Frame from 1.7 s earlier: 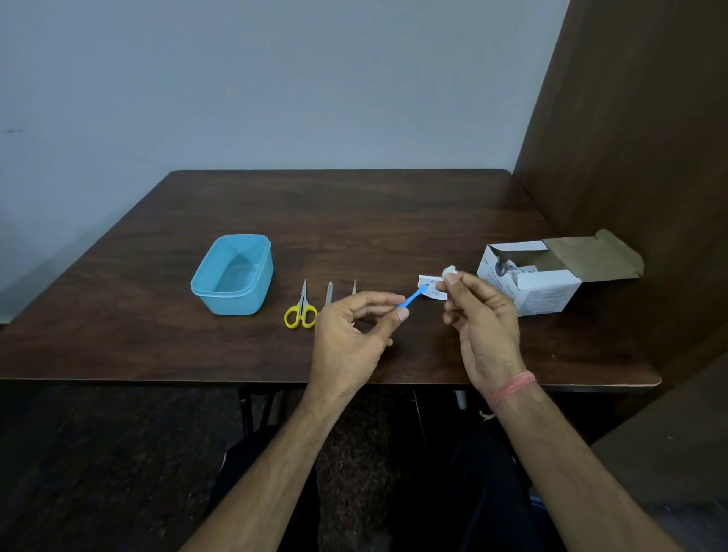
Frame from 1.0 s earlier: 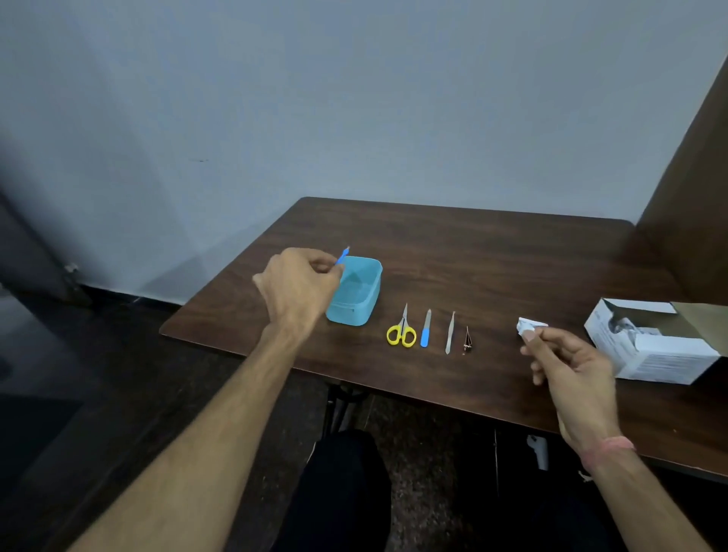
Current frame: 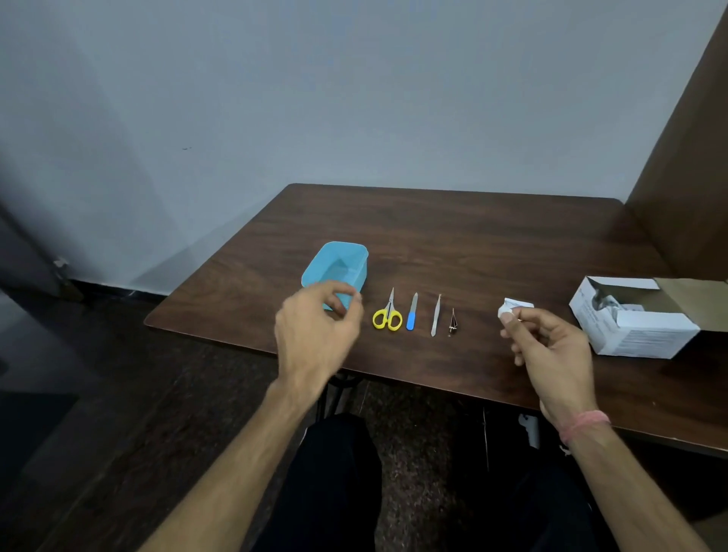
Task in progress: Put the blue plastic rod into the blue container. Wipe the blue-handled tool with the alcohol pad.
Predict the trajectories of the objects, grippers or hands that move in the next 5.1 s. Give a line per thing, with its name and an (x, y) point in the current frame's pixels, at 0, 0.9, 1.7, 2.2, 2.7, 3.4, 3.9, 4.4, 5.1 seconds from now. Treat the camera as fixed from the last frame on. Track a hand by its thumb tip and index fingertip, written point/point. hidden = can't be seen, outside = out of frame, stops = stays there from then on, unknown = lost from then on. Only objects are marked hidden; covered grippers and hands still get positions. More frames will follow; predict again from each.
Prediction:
small white alcohol pad: (504, 312) (501, 310) (515, 318) (509, 324) (515, 321) (512, 325) (495, 339) (509, 327) (495, 337)
blue-handled metal nail file: (412, 312) (433, 292) (497, 336) stops
left hand: (355, 295)/(355, 295) (428, 298)/(423, 304) (484, 343)/(490, 342) (485, 345)/(493, 342) (487, 346)/(496, 341) (489, 346)/(499, 346) (487, 347)/(501, 345) stops
right hand: (506, 314)/(505, 316) (503, 313)/(504, 316) (526, 329)/(522, 316) (521, 338)/(515, 325) (527, 333)/(522, 322) (524, 334)/(519, 324) (508, 348)/(500, 343) (522, 337)/(515, 325) (512, 345)/(500, 336)

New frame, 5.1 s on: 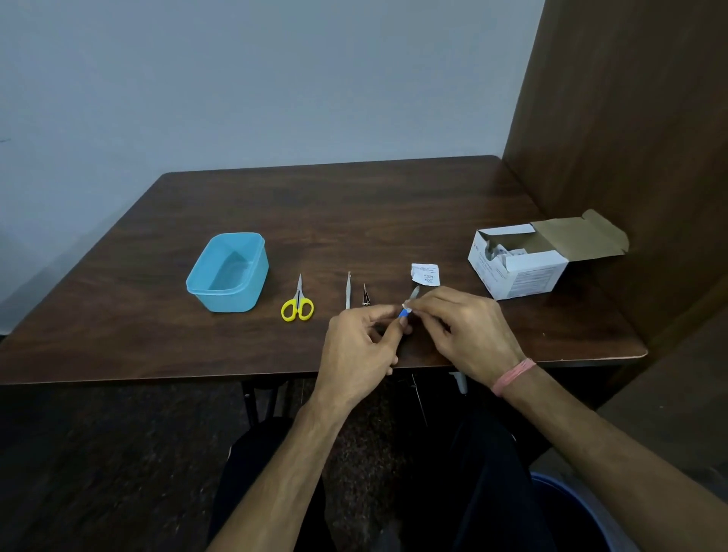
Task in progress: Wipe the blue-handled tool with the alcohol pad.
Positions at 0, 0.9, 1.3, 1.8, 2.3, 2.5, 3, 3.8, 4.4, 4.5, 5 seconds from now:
small white alcohol pad: (406, 305) (407, 309) (421, 293) (409, 311) (422, 289) (412, 301) (405, 313) (408, 319) (406, 322) (411, 310) (425, 288)
left hand: (396, 319)/(409, 311) (400, 321)/(411, 314) (399, 321)/(408, 316) (401, 322)/(408, 313) (402, 321)/(406, 313) (403, 321)/(406, 313) (407, 324)/(411, 311) (412, 328)/(411, 313) (407, 333)/(415, 318) stops
right hand: (423, 309)/(411, 303) (414, 312)/(416, 310) (424, 294)/(430, 294) (415, 311)/(417, 310) (425, 293)/(429, 294) (415, 307)/(418, 302) (412, 318)/(411, 316) (415, 322)/(416, 319) (414, 326)/(415, 322) (415, 312)/(415, 310) (427, 290)/(430, 292)

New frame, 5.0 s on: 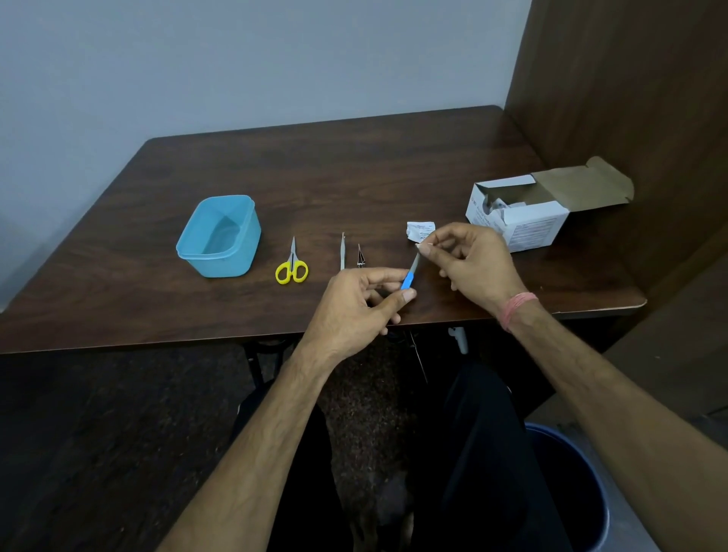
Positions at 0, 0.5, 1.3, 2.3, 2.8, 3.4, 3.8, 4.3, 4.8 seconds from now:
small white alcohol pad: (421, 246) (405, 277) (408, 272) (418, 250) (420, 248) (420, 249) (408, 263) (403, 274) (400, 278)
left hand: (405, 293)/(407, 278) (405, 288)/(397, 268) (399, 280)/(400, 266) (401, 290)/(405, 275) (402, 290)/(406, 274) (404, 287)/(404, 274) (409, 291)/(407, 269) stops
right hand: (423, 248)/(426, 249) (411, 280)/(412, 277) (412, 276)/(410, 273) (421, 251)/(427, 252) (422, 249)/(429, 250) (422, 254)/(427, 253) (415, 270)/(412, 261) (410, 277)/(405, 272) (406, 275)/(405, 273)

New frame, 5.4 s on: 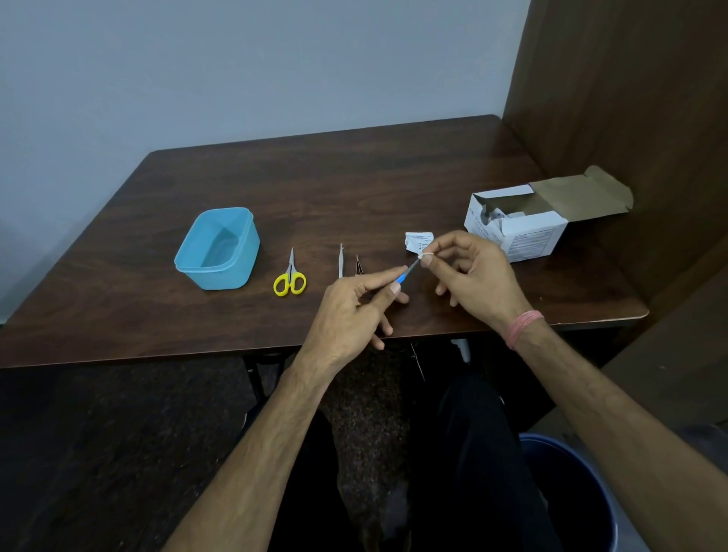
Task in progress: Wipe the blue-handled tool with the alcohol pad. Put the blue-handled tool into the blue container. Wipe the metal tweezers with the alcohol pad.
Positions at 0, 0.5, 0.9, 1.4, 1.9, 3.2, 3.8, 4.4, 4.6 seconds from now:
small white alcohol pad: (423, 257) (403, 285) (404, 287) (423, 262) (345, 278) (377, 256) (399, 256) (438, 248) (427, 267)
blue-handled metal nail file: (405, 274) (399, 283) (400, 287) (389, 271) (191, 233) (228, 253) stops
metal tweezers: (340, 263) (340, 263) (340, 263) (340, 263) (340, 263) (340, 264) (345, 253) (413, 274) (416, 276)
left hand: (394, 286)/(404, 268) (393, 288)/(394, 275) (396, 292)/(400, 279) (368, 279)/(371, 269) (173, 229)/(171, 228) (345, 271)/(329, 272) (332, 269)/(334, 280) (396, 285)/(402, 285) (399, 286)/(405, 283)
right hand: (427, 259)/(430, 259) (408, 288)/(407, 283) (409, 287)/(406, 283) (429, 266)/(430, 265) (350, 283)/(350, 281) (383, 260)/(385, 263) (404, 259)/(406, 260) (448, 251)/(446, 247) (442, 271)/(434, 263)

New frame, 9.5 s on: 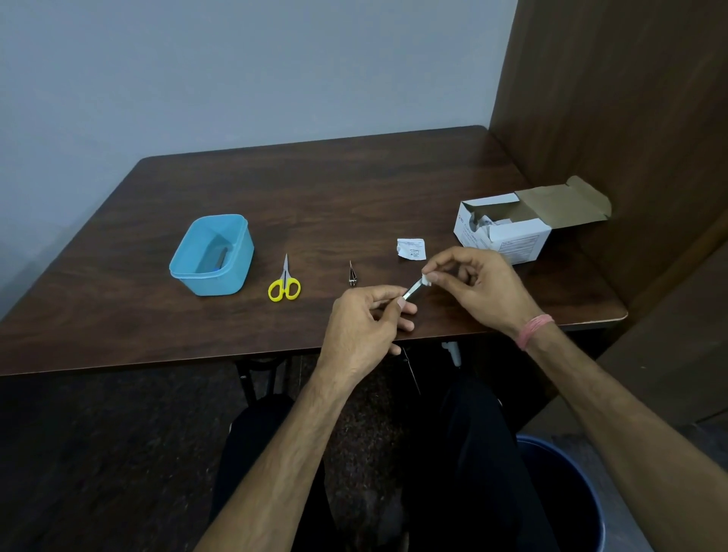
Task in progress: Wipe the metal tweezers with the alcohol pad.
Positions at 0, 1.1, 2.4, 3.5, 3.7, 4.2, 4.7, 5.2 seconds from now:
small white alcohol pad: (427, 279) (423, 283) (395, 295) (397, 297) (407, 280) (398, 294) (401, 287) (408, 282)
right hand: (430, 276)/(427, 274) (425, 284)/(422, 271) (397, 296)/(397, 288) (400, 297)/(402, 291) (409, 281)/(410, 277) (405, 293)/(404, 289) (407, 287)/(406, 283) (413, 284)/(413, 278)

